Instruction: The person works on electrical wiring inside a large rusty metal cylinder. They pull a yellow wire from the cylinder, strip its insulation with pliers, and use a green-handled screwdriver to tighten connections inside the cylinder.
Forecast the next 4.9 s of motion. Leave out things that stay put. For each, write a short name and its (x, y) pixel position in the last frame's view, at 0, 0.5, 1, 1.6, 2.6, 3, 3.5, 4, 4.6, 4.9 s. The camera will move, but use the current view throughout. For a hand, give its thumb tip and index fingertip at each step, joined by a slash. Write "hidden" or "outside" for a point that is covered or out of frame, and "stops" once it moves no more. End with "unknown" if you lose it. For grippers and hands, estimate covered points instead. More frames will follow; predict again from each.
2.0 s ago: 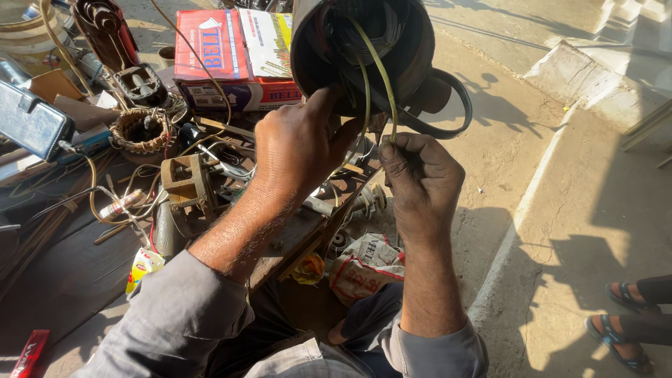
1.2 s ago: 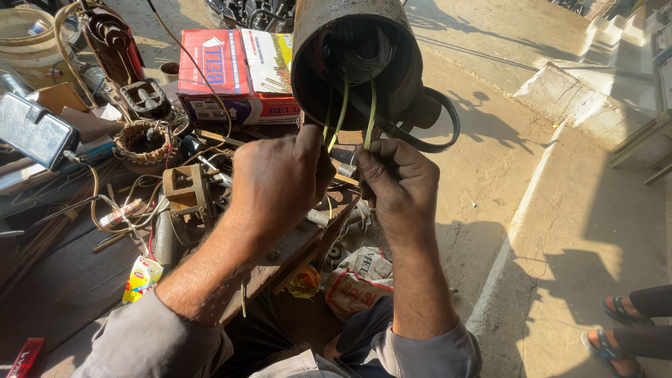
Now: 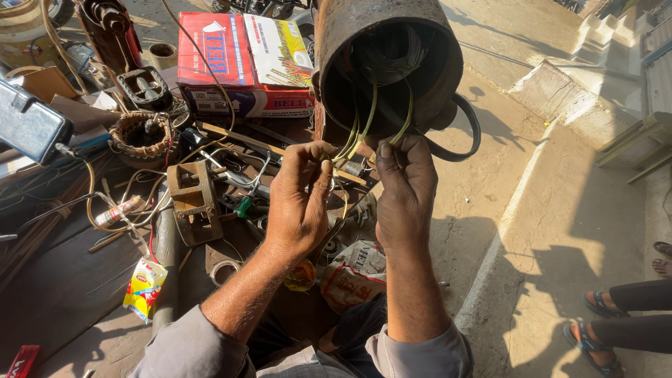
yellow wire strip: (359, 142) (364, 161) (301, 110) (348, 141) (359, 198) (339, 182) (327, 154) (341, 132) (332, 182) (330, 183)
looped black cable: (462, 156) (462, 156) (462, 156) (462, 156) (462, 156) (462, 156) (454, 143) (459, 124) (454, 124) (451, 125)
left hand: (329, 165)/(329, 155) (344, 173)/(343, 173) (273, 134)/(250, 135) (348, 164)/(350, 170) (329, 171)/(347, 160) (333, 191)/(338, 196) (324, 173)/(314, 176) (338, 149)/(348, 185) (322, 226)/(326, 252) (339, 252)/(323, 260)
right hand: (383, 147)/(378, 142) (388, 148)/(382, 147) (385, 136)/(380, 134) (364, 150)/(362, 147) (355, 241)/(356, 238) (357, 201)/(366, 179) (383, 142)/(371, 107) (380, 116)/(380, 119) (396, 81)/(399, 88) (380, 89)/(383, 78)

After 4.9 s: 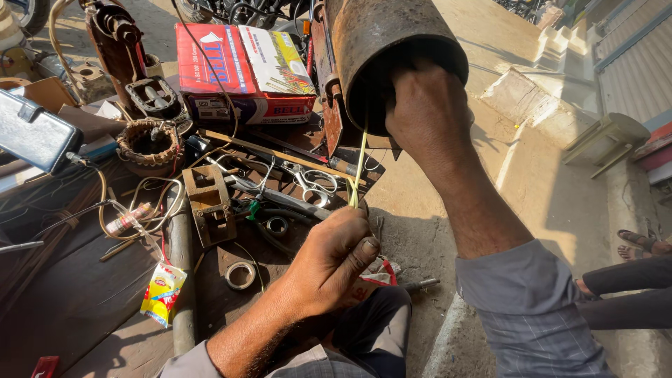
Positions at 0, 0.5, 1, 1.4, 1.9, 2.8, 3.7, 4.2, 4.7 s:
yellow wire strip: (357, 184) (354, 180) (352, 189) (353, 196) (347, 207) (361, 225) (372, 207) (361, 152) (382, 169)
left hand: (378, 244)/(360, 253) (386, 231)/(371, 256) (373, 242)/(365, 268) (376, 277)/(372, 266) (317, 298)/(311, 285) (333, 249)/(338, 234) (377, 200)/(384, 168) (370, 194)/(369, 176) (367, 179)/(367, 168)
right hand: (394, 97)/(397, 87) (371, 96)/(378, 89) (367, 82)/(377, 76) (353, 195)/(350, 208) (362, 205)/(358, 220) (386, 221)/(383, 230) (405, 216)/(403, 210) (387, 194)/(373, 164) (397, 170)/(404, 147)

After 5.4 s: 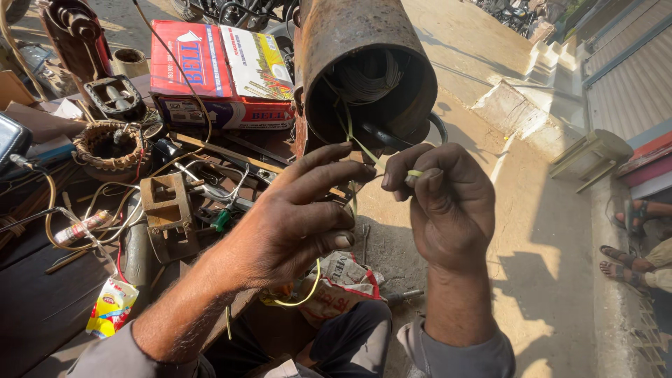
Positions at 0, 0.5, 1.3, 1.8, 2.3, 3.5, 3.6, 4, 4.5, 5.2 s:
yellow wire strip: (373, 163) (324, 148) (324, 168) (319, 156) (322, 159) (335, 173) (334, 180) (343, 185) (323, 174) (350, 202)
left hand: (348, 245)/(339, 229) (333, 195)/(322, 201) (347, 231)/(335, 234) (332, 204)/(318, 213) (338, 210)/(323, 218) (369, 223)/(351, 232) (365, 238)/(348, 247) (370, 244)/(349, 259) (363, 284)/(347, 242) (337, 173)/(344, 155)
right hand: (409, 173)/(399, 170) (385, 109)/(386, 107) (364, 110)/(354, 124) (368, 108)/(360, 103) (363, 119)/(361, 92) (369, 74)/(375, 62) (371, 72)/(375, 57) (378, 70)/(383, 62) (376, 103)/(384, 102) (346, 222)/(347, 213)

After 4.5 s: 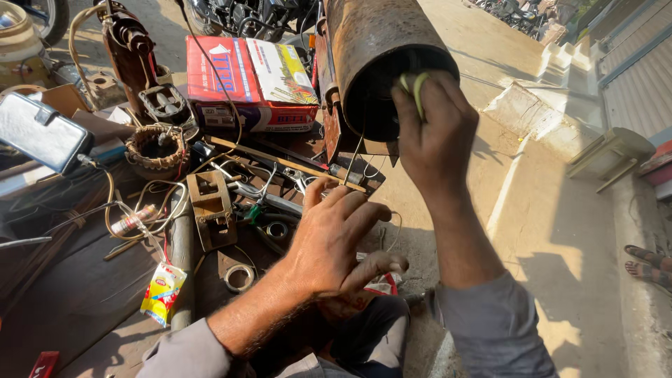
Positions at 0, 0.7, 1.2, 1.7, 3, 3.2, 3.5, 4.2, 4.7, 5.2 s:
yellow wire strip: (355, 158) (378, 186) (409, 177) (393, 175) (386, 198) (415, 196) (392, 207) (392, 197) (385, 170) (357, 150)
left hand: (396, 253)/(379, 218) (365, 159)/(371, 144) (365, 200)/(384, 178) (362, 191)/(387, 191) (353, 237)/(363, 218) (335, 245)/(345, 227) (338, 225)/(309, 213) (392, 202)/(383, 207) (391, 222)/(384, 202) (348, 197)/(328, 178)
right hand: (401, 93)/(409, 93) (375, 204)/(375, 195) (410, 193)/(399, 188) (379, 200)/(380, 188) (392, 229)/(382, 242) (452, 238)/(429, 248) (406, 260)/(394, 263) (396, 211)/(411, 190) (372, 189)/(381, 149) (378, 184)/(374, 180)

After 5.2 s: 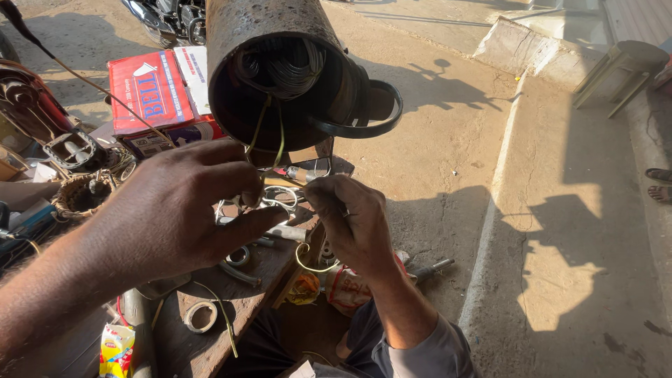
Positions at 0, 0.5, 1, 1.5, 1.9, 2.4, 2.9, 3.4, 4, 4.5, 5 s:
yellow wire strip: (275, 163) (263, 130) (256, 165) (257, 159) (241, 172) (267, 168) (291, 166) (282, 176) (292, 180) (275, 185) (235, 194)
left hand: (269, 224)/(243, 206) (209, 172)/(197, 160) (240, 203)/(228, 211) (243, 207)/(246, 213) (231, 233)/(231, 224) (272, 226)/(266, 233) (295, 215)/(294, 227) (289, 224)/(285, 236) (296, 211)/(299, 237) (253, 210)/(273, 236) (172, 189)/(200, 218)
right hand: (314, 194)/(311, 189) (450, 148)/(441, 148) (319, 162)/(303, 126) (303, 122)/(324, 129) (277, 124)/(297, 133) (305, 160)/(312, 152) (314, 76)/(315, 70) (322, 81)/(318, 75) (315, 58)/(315, 57) (304, 78)/(304, 75) (288, 226)/(279, 231)

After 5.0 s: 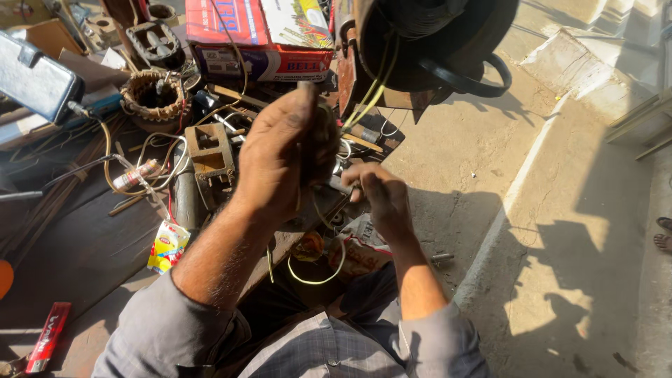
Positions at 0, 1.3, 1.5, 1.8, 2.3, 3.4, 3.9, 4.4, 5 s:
yellow wire strip: (355, 118) (374, 46) (370, 45) (366, 35) (354, 21) (326, 105) hidden hidden (337, 162)
large metal scissors: (338, 158) (366, 195) (358, 165) (368, 127) (361, 134) (311, 142) stops
looped black cable: (489, 90) (489, 90) (489, 90) (489, 90) (489, 90) (489, 90) (448, 93) (468, 88) (461, 99)
left hand: (301, 96)/(310, 134) outside outside outside outside (355, 4)/outside unknown
right hand: (354, 173)/(340, 177) (408, 250)/(341, 259) (402, 216)/(338, 239) (411, 182)/(351, 201) (387, 201)/(336, 219) (404, 138)/(420, 132) (423, 94)/(450, 91) (407, 113)/(437, 95) (456, 229)/(429, 236)

